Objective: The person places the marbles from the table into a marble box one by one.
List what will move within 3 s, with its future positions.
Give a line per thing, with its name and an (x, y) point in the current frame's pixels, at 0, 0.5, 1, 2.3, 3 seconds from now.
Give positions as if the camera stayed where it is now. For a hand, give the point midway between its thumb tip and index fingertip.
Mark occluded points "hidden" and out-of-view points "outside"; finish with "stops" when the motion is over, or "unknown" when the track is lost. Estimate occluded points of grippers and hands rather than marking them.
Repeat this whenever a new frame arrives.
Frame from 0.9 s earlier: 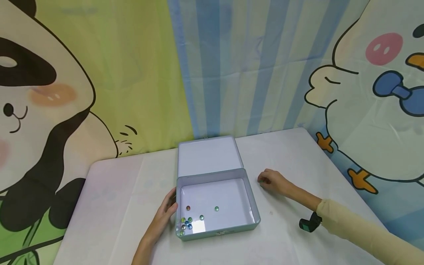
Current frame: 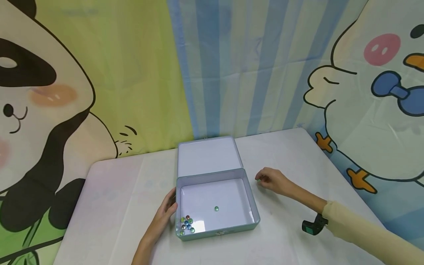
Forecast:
green glass marble: (258, 182) (255, 183) (248, 196) (202, 190) hidden
right hand: (257, 183) (254, 185) (246, 199) (200, 193) (196, 200)

